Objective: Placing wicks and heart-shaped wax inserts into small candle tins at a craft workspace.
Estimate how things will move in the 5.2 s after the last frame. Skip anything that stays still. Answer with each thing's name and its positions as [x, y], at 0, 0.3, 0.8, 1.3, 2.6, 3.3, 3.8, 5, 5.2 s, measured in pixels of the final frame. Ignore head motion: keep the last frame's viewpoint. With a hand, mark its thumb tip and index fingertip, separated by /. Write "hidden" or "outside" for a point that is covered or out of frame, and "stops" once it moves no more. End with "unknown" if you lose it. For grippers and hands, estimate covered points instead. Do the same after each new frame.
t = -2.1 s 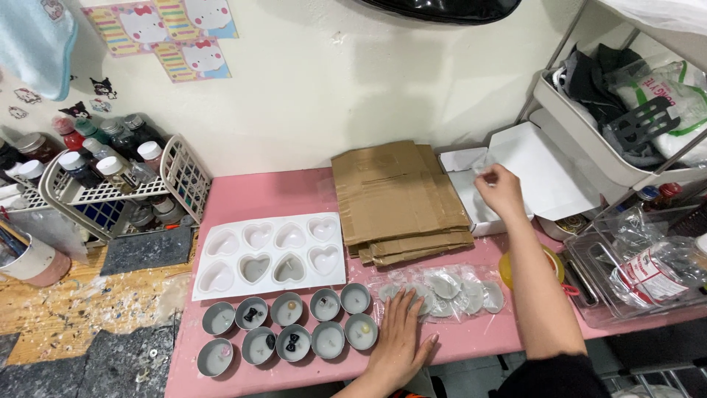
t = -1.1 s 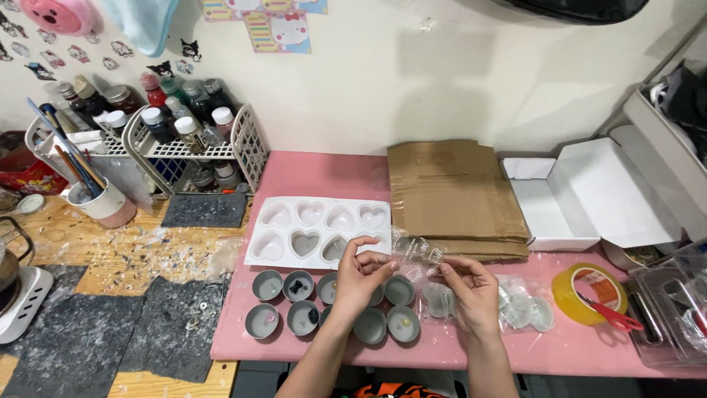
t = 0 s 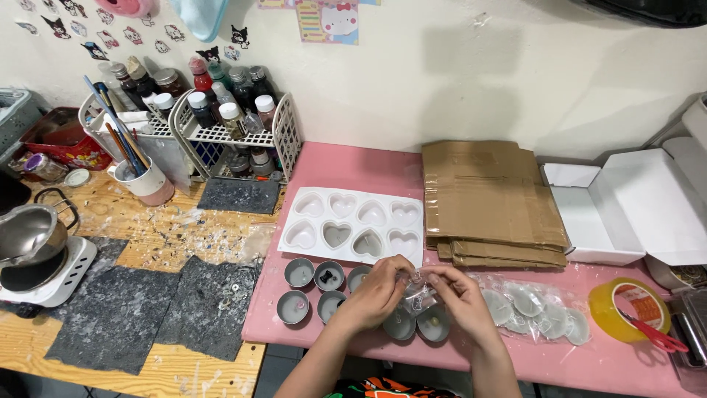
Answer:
gray wax heart: [336, 234] [336, 234] [336, 234] [338, 228] [342, 218] [380, 206] [407, 247] stops
small clear plastic bag: [418, 292] [408, 292] [309, 298] [327, 304] [343, 264] [336, 279] [333, 290] [406, 274] [404, 276]
left hand: [406, 282]/[409, 269] [410, 291]/[407, 281] [298, 245]/[315, 257] [337, 266]/[332, 253] [327, 217]/[317, 208] [340, 236]/[334, 234] [341, 234]/[340, 236] [411, 276]/[417, 247] [407, 272]/[405, 257]
right hand: [432, 281]/[423, 272] [421, 291]/[422, 270] [363, 240]/[355, 231] [340, 212]/[340, 203] [354, 223]/[341, 205] [389, 202]/[389, 195] [418, 241]/[425, 234] [430, 246]/[424, 246] [430, 247]/[425, 247]

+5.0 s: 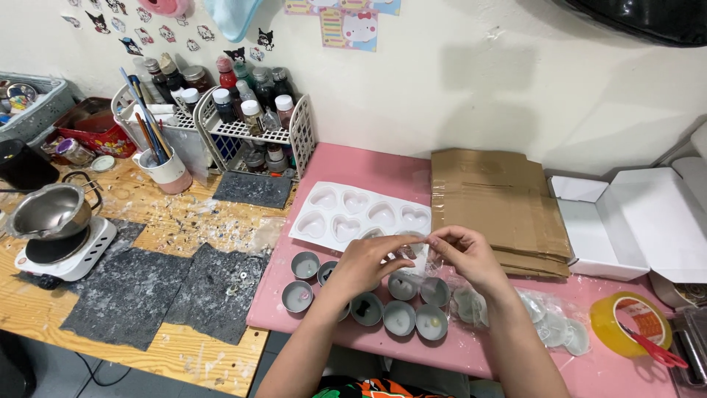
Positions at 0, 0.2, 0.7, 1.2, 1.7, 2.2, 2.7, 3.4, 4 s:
gray wax heart: [410, 241] [409, 240] [409, 240] [407, 241] [405, 241] [398, 230] [404, 250] [400, 268] [409, 266]
small clear plastic bag: [409, 265] [407, 268] [405, 268] [391, 270] [385, 265] [383, 261] [389, 261] [393, 273] [408, 266]
left hand: [413, 265]/[421, 238] [409, 263]/[409, 249] [401, 269]/[396, 262] [385, 267]/[386, 259] [381, 259]/[379, 250] [387, 256]/[382, 245] [391, 266]/[389, 258] [396, 268]/[396, 260] [396, 249]/[389, 213]
right hand: [434, 242]/[428, 242] [434, 243]/[429, 243] [419, 240]/[419, 242] [400, 237]/[398, 243] [414, 238]/[416, 231] [415, 228]/[413, 217] [414, 238]/[409, 231] [408, 258]/[403, 250] [427, 254]/[427, 245]

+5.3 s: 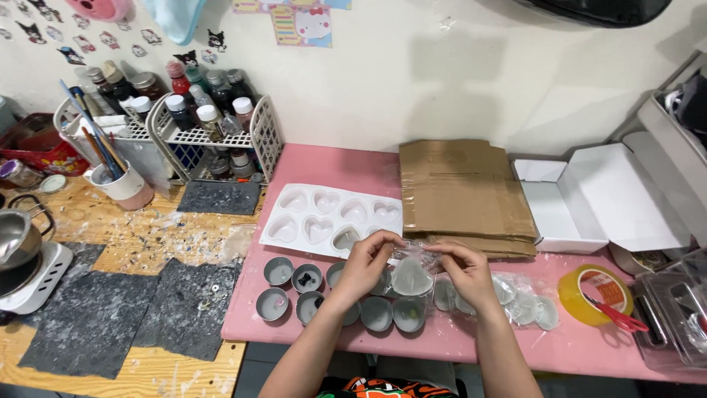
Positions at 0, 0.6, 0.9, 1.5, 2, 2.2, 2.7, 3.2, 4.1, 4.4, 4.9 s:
gray wax heart: [410, 277] [453, 298] [536, 296] stops
small clear plastic bag: [410, 271] [454, 292] [536, 291] stops
small clear plastic bag: hidden hidden hidden hidden hidden [697, 249] [526, 284] [508, 281] [472, 268] [477, 274] [577, 277]
left hand: [392, 244]/[402, 244] [446, 276]/[438, 267] [487, 311]/[490, 276] [497, 324]/[495, 288] [498, 323]/[494, 287] [509, 319]/[501, 282] [502, 288]/[501, 275] [481, 289]/[478, 278] [461, 288]/[458, 281] [448, 283]/[443, 275] [401, 258]/[405, 258]
right hand: [441, 256]/[429, 249] [463, 296]/[470, 276] [547, 288]/[561, 280] [594, 275]/[615, 264] [665, 246]/[701, 242] [629, 254]/[672, 234] [564, 285]/[580, 268] [553, 274]/[566, 262] [492, 276]/[485, 292] [514, 278]/[508, 299] [609, 295]/[592, 315]

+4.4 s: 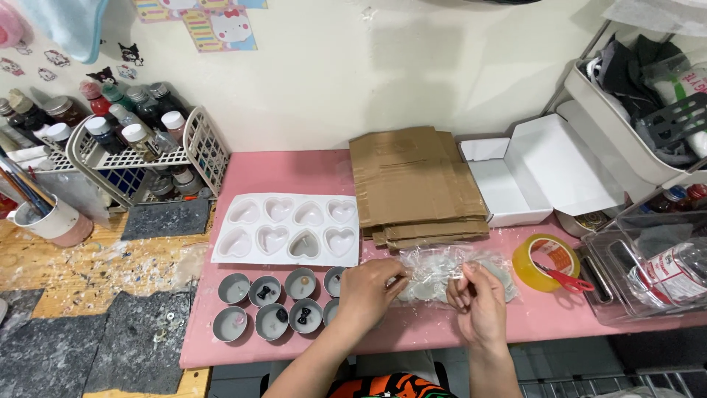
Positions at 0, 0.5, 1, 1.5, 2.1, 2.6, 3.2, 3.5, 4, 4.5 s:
small clear plastic bag: [435, 269] [528, 257] [414, 240] [418, 251] [406, 237] [401, 238] [396, 242] [380, 246] [355, 251] [339, 251]
left hand: [407, 282]/[402, 275] [358, 264]/[363, 262] [414, 274]/[421, 255] [424, 298]/[406, 242] [394, 267]/[393, 240] [390, 257]/[399, 242] [371, 254]/[378, 240] [358, 248]/[362, 237] [333, 243]/[332, 236] [311, 235]/[309, 233]
right hand: [470, 267]/[467, 288] [558, 270]/[544, 292] [433, 255]/[441, 249] [436, 281]/[432, 275] [563, 317]/[565, 311] [509, 304]/[513, 292] [428, 248]/[414, 244] [404, 252]/[397, 241] [376, 262]/[371, 250] [369, 241]/[361, 240]

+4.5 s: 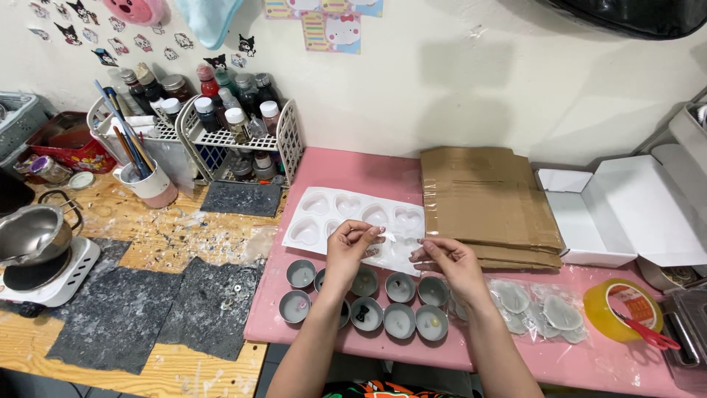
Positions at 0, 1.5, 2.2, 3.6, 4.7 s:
gray wax heart: hidden hidden [373, 226] [408, 230] [420, 262]
small clear plastic bag: [398, 250] [354, 286] [351, 277] [372, 280] [405, 236]
left hand: [374, 230]/[371, 228] [379, 244]/[379, 230] [378, 239]/[375, 209] [391, 221]/[387, 218] [408, 240]/[389, 203]
right hand: [429, 246]/[420, 244] [382, 226]/[392, 217] [397, 225]/[395, 217] [420, 235]/[419, 231] [422, 247]/[426, 239]

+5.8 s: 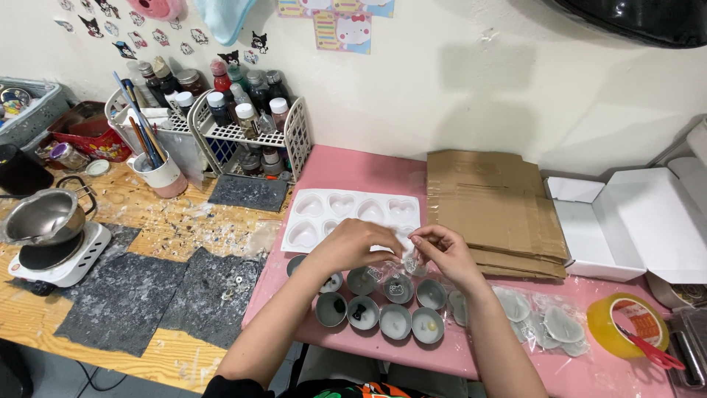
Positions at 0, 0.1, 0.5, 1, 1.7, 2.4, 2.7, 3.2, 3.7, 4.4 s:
gray wax heart: hidden hidden [415, 262] [412, 226] [414, 250] [413, 262] [406, 270] [406, 275] [400, 278] [417, 258]
small clear plastic bag: [402, 265] [399, 267] [392, 271] [395, 274] [402, 285] [403, 284] [398, 285] [399, 287] [398, 283] [416, 258]
left hand: [391, 262]/[395, 255] [393, 262]/[397, 255] [391, 258]/[392, 253] [400, 257]/[399, 250] [403, 264]/[405, 257] [407, 266]/[408, 260] [407, 263]/[409, 256] [406, 266]/[410, 258] [406, 269]/[409, 265] [419, 243]/[415, 210]
right hand: [417, 242]/[412, 238] [417, 239]/[411, 236] [417, 266]/[422, 241] [435, 229]/[437, 218] [424, 238]/[420, 233] [418, 250]/[416, 242] [417, 253]/[415, 248] [418, 258]/[408, 255] [416, 270]/[408, 275] [438, 246]/[432, 243]

